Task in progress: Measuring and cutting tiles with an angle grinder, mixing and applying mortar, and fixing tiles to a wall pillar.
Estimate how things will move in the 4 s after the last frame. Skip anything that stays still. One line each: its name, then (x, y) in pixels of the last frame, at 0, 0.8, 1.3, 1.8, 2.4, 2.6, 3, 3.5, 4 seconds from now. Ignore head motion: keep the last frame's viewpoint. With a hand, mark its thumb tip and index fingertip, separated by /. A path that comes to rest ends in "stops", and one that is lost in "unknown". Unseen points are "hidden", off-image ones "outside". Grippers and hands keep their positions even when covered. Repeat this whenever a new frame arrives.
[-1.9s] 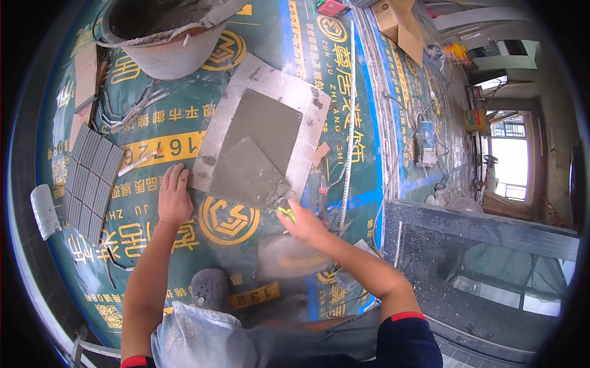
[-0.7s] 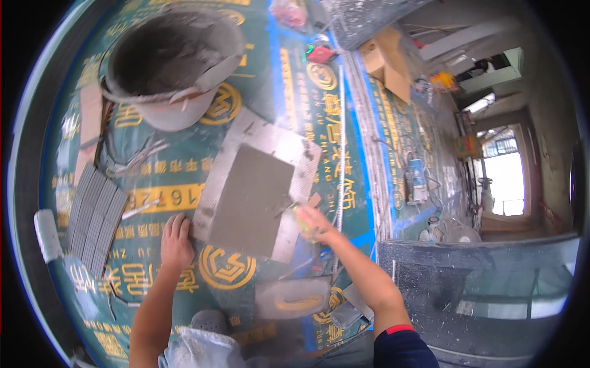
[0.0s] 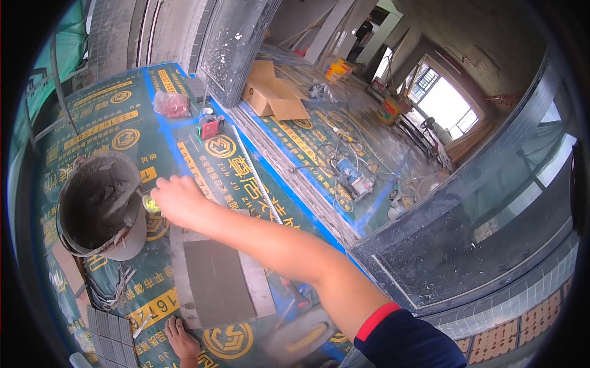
trowel with yellow-green handle: (134, 200) (144, 209) (144, 209) (144, 209) (144, 209) (144, 209) hidden hidden hidden
paper-backed tile sheet with mortar: (218, 281) (218, 281) (218, 281) (218, 281) (218, 276) (216, 278) (296, 279) (460, 332) hidden
left hand: (183, 330)/(178, 320) (208, 334)/(199, 324) (205, 329)/(197, 316) (204, 327)/(195, 317) (201, 318)/(196, 314) (187, 314)/(186, 310) (239, 277)/(227, 270) (449, 318)/(442, 311) (527, 339)/(526, 337)
right hand: (166, 211)/(161, 197) (314, 345)/(315, 340) (316, 341)/(313, 335) (257, 318)/(264, 299) (257, 310)/(254, 305) (251, 307)/(248, 303) (330, 284)/(338, 277) (469, 335)/(474, 333) unknown

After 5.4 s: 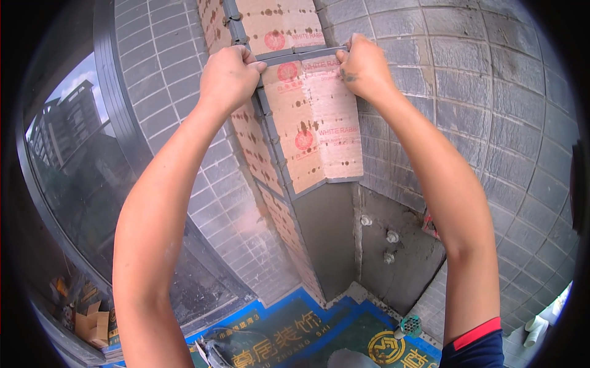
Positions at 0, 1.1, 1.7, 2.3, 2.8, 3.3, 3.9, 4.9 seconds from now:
paper-backed tile sheet with mortar: (313, 124) (302, 124) (300, 123) (297, 126) (298, 126) (296, 127) (300, 127) (305, 139)
left hand: (261, 66)/(248, 72) (257, 66)/(244, 69) (245, 78)/(237, 96) (251, 79)/(251, 93) (256, 101)/(253, 107) (260, 117)/(256, 120) (277, 121)/(256, 135) (285, 192)/(275, 186)
right hand: (337, 53)/(350, 49) (283, 95)/(311, 65) (281, 95)/(289, 65) (278, 99)/(284, 68) (278, 99)/(286, 66) (275, 99)/(284, 65) (286, 108)/(296, 70) (293, 143)/(311, 109)

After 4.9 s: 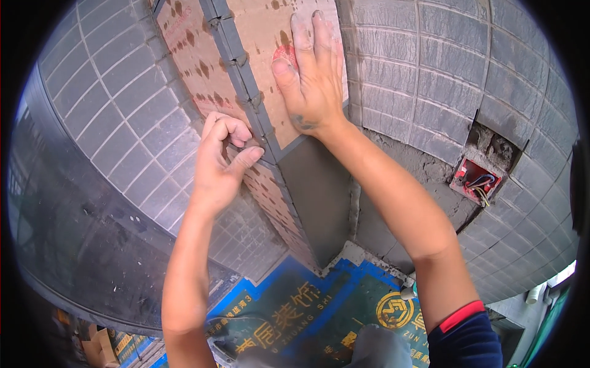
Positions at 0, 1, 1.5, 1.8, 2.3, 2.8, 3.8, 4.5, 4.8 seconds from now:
paper-backed tile sheet with mortar: (288, 64) (283, 45) (286, 45) (285, 47) (285, 43) (287, 41) (284, 46) (286, 42) (287, 41)
left hand: (262, 149)/(245, 141) (250, 163)/(244, 150) (218, 85)/(198, 47) (247, 30)/outside (232, 17)/outside (226, 68)/(205, 21) (215, 48)/outside (208, 51)/outside unknown
right hand: (269, 70)/(295, 22) (280, 97)/(320, 49) (284, 43)/(318, 3) (240, 8)/outside outside (233, 57)/(234, 4) (250, 7)/outside unknown

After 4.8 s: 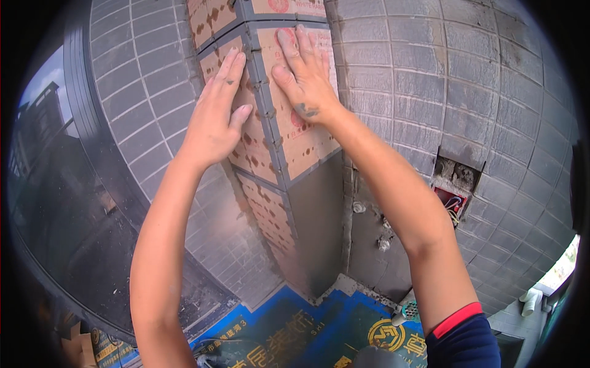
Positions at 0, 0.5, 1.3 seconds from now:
right hand: (270, 74)/(277, 38) (303, 176)/(307, 145) (303, 355)/(295, 352)

